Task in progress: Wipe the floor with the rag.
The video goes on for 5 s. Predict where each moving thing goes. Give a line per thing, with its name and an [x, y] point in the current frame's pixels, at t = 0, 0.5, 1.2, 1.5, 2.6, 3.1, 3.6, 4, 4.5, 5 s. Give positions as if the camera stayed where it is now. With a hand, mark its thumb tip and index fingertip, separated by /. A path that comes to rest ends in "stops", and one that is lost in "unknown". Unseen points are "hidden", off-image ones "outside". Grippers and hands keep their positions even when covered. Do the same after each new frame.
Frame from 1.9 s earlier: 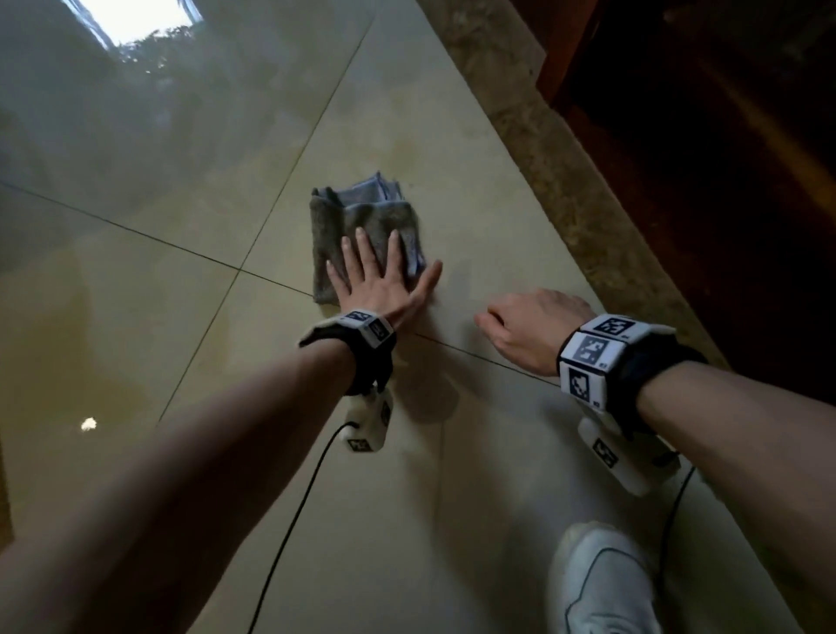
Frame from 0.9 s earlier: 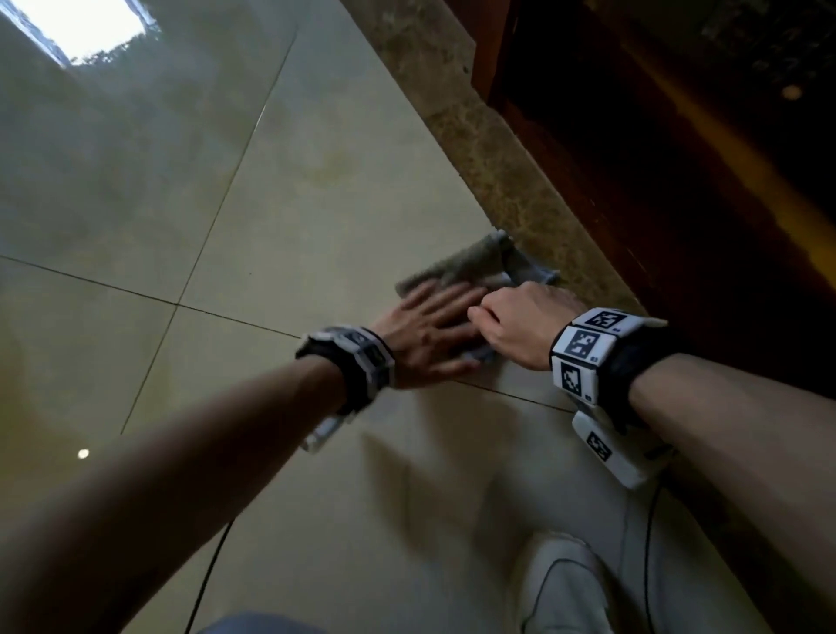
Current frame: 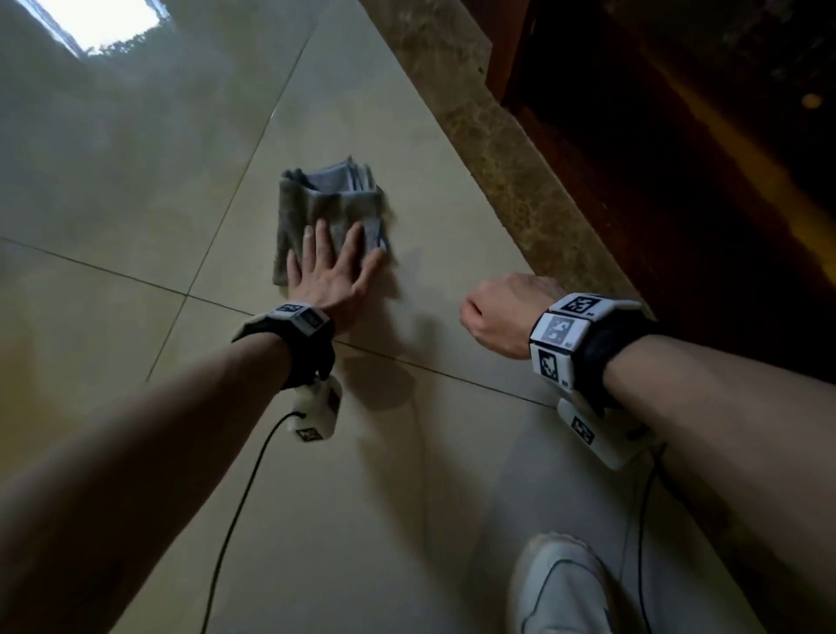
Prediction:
folded gray rag: [330, 220] [367, 313] [157, 347] [273, 430] [28, 519] outside outside outside [4, 497] outside
left hand: [386, 258]/[363, 226] [381, 383]/[387, 334] [225, 394]/[206, 344] [296, 512]/[296, 431] [147, 553]/[101, 493] [99, 543]/[72, 486] outside/[19, 506] outside outside [1, 509]/outside
right hand: [468, 303]/[489, 322] [396, 335]/[419, 347] [241, 366]/[282, 367] [176, 390]/[216, 385] [62, 460]/[110, 439] [47, 481]/[103, 456] outside outside outside outside

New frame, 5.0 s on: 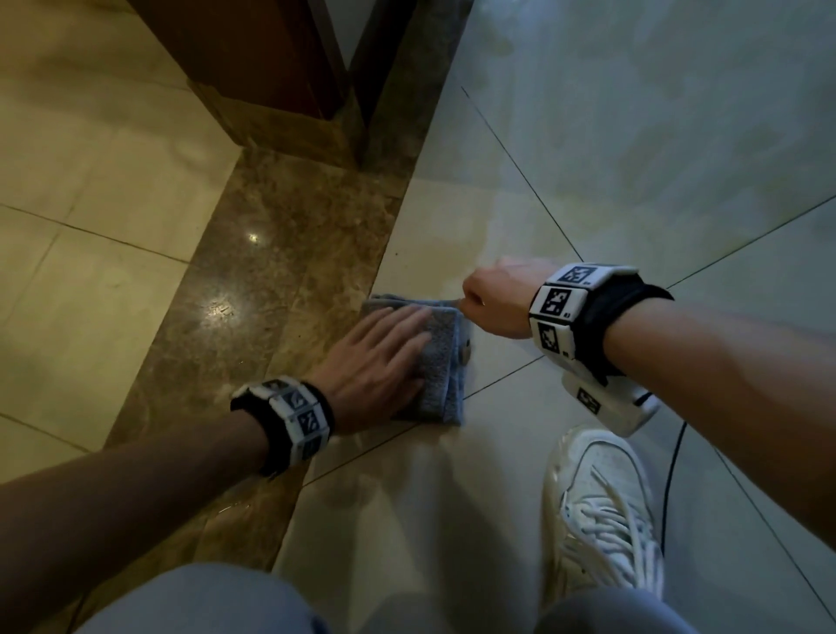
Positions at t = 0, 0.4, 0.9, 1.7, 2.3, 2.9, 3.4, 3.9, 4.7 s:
folded gray rag: [418, 359] [413, 357] [398, 313] [489, 376] [507, 353] [521, 323] [563, 327] [549, 253] [660, 308]
left hand: [420, 380]/[423, 336] [458, 431]/[426, 355] [445, 379]/[421, 314] [478, 454]/[503, 389] [493, 423]/[520, 364] [518, 386]/[539, 335] [567, 418]/[586, 351] [606, 329]/[573, 259] [647, 383]/[658, 334]
right hand: [463, 291]/[488, 304] [470, 308]/[496, 321] [467, 318]/[494, 329] [487, 299]/[520, 312] [534, 300]/[568, 318] [548, 303]/[572, 319] [592, 319]/[619, 342] [617, 335]/[640, 362] [688, 334]/[715, 368]

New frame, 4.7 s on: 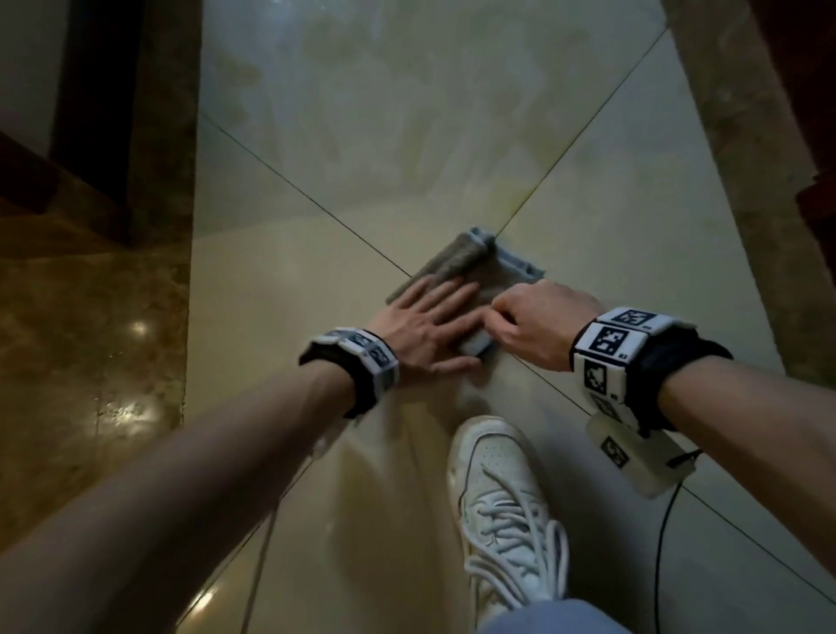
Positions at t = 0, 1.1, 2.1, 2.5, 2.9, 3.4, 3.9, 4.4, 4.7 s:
folded gray rag: [468, 285] [534, 278] [419, 165] [548, 258] [474, 183] [454, 204] [532, 262] [520, 274] [520, 274]
left hand: [478, 361]/[481, 307] [568, 357]/[553, 289] [473, 191]/[436, 161] [567, 331]/[571, 288] [545, 229]/[498, 187] [505, 242]/[476, 206] [556, 295]/[538, 255] [458, 280]/[447, 273] [451, 265]/[436, 261]
right hand: [481, 308]/[511, 332] [615, 300]/[653, 330] [567, 223]/[596, 248] [564, 223]/[583, 249] [594, 247]/[625, 272] [577, 274]/[610, 303] [558, 284]/[584, 314] [665, 241]/[685, 270] [577, 290]/[574, 301]

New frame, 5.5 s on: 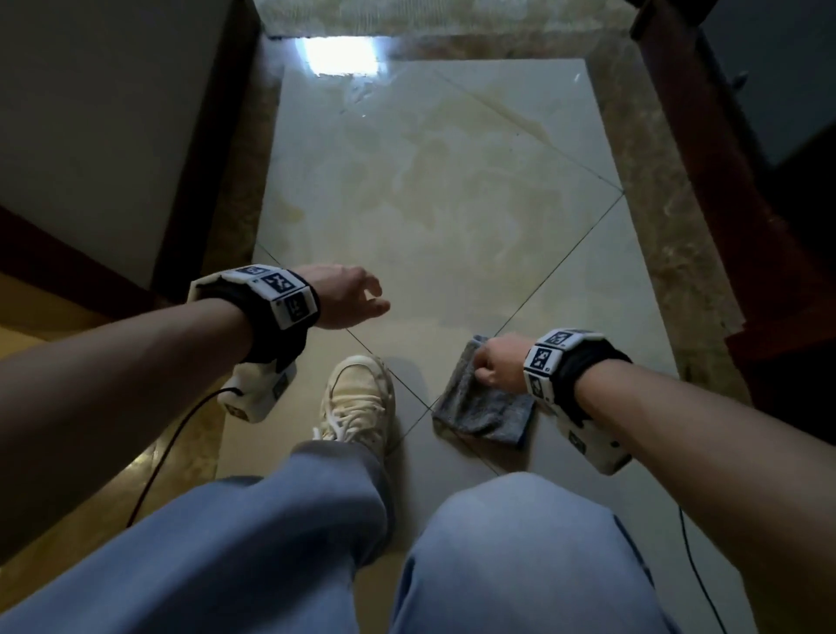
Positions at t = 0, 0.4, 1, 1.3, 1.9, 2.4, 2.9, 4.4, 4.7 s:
folded gray rag: [485, 399] [490, 389] [511, 382] [511, 381] [613, 369] [650, 368] [572, 364] [597, 299] [461, 303]
left hand: [393, 302]/[380, 295] [449, 324]/[438, 313] [500, 298]/[485, 299] [492, 302]/[477, 304] [504, 304]/[488, 305] [517, 306]/[483, 316] [516, 299]/[477, 314] [457, 268]/[424, 285] [451, 265]/[421, 282]
right hand: [479, 373]/[494, 380] [478, 389]/[482, 388] [509, 391]/[505, 377] [468, 408]/[495, 367] [565, 381]/[598, 361] [611, 386]/[637, 360] [559, 400]/[560, 357] [561, 321]/[581, 295] [441, 348]/[436, 302]

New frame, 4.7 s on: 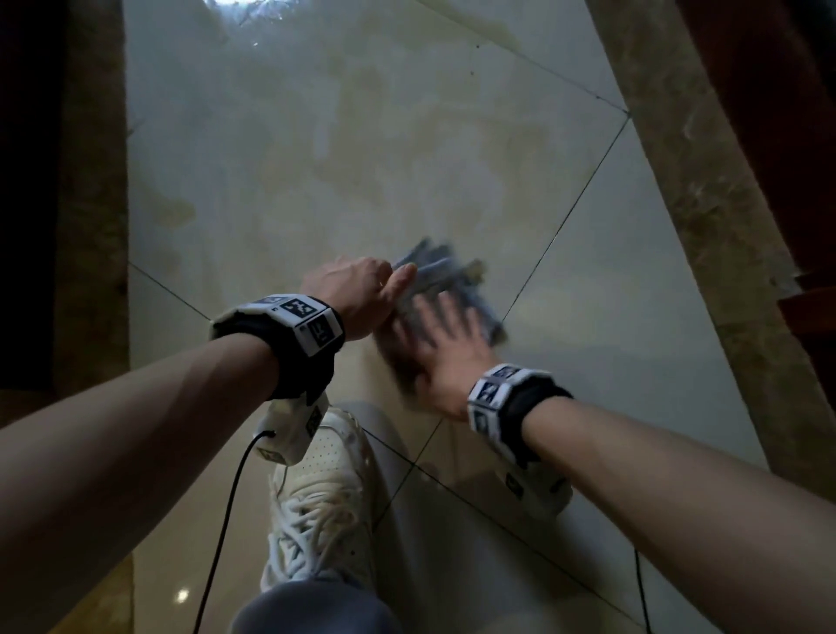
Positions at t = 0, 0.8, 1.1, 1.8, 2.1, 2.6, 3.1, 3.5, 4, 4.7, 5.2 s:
folded gray rag: [434, 311] [416, 302] [562, 259] [448, 279] [577, 236] [451, 263] [419, 243] [604, 212] [612, 213] [615, 201] [615, 206]
left hand: [412, 266]/[373, 295] [399, 269]/[370, 288] [413, 258]/[393, 276] [412, 251]/[393, 267] [389, 241]/[373, 260] [399, 214]/[386, 227] [389, 208]/[381, 215] [401, 203]/[392, 204] [484, 132]/[467, 156] [531, 12]/[502, 32] [462, 75]/[432, 84]
right hand: [416, 377]/[400, 313] [405, 377]/[386, 317] [529, 305]/[542, 254] [437, 340]/[420, 292] [536, 269]/[557, 230] [449, 307]/[438, 264] [383, 303]/[382, 255] [564, 245]/[589, 210] [569, 244]/[594, 212] [594, 184]/[596, 191] [574, 207]/[592, 192]

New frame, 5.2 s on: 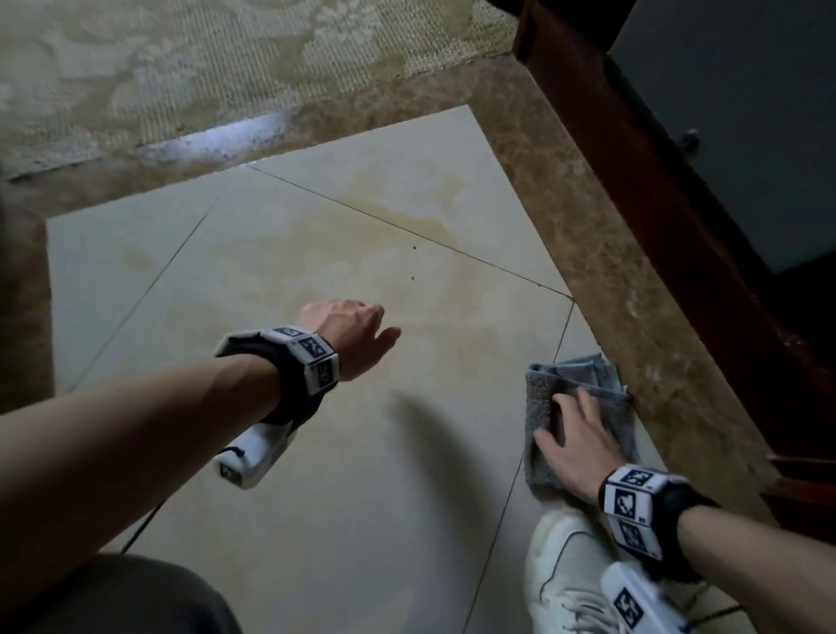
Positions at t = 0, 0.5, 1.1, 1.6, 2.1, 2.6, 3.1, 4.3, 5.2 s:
folded gray rag: [579, 421] [468, 424] [421, 437] [468, 348] [472, 313] [335, 431] [276, 535] [197, 573] [122, 429]
left hand: [401, 324]/[373, 321] [377, 334]/[349, 336] [350, 338]/[324, 342] [318, 345]/[294, 353] [278, 344]/[250, 358] [262, 360]/[237, 372] [195, 371]/[172, 385] outside/[9, 455] outside
right hand: [537, 428]/[552, 396] [475, 460]/[451, 422] [444, 497]/[398, 448] [440, 403]/[443, 346] [452, 359]/[448, 309] [378, 473]/[349, 443] [332, 583]/[288, 561] [248, 611]/[205, 601] [159, 475]/[113, 452]

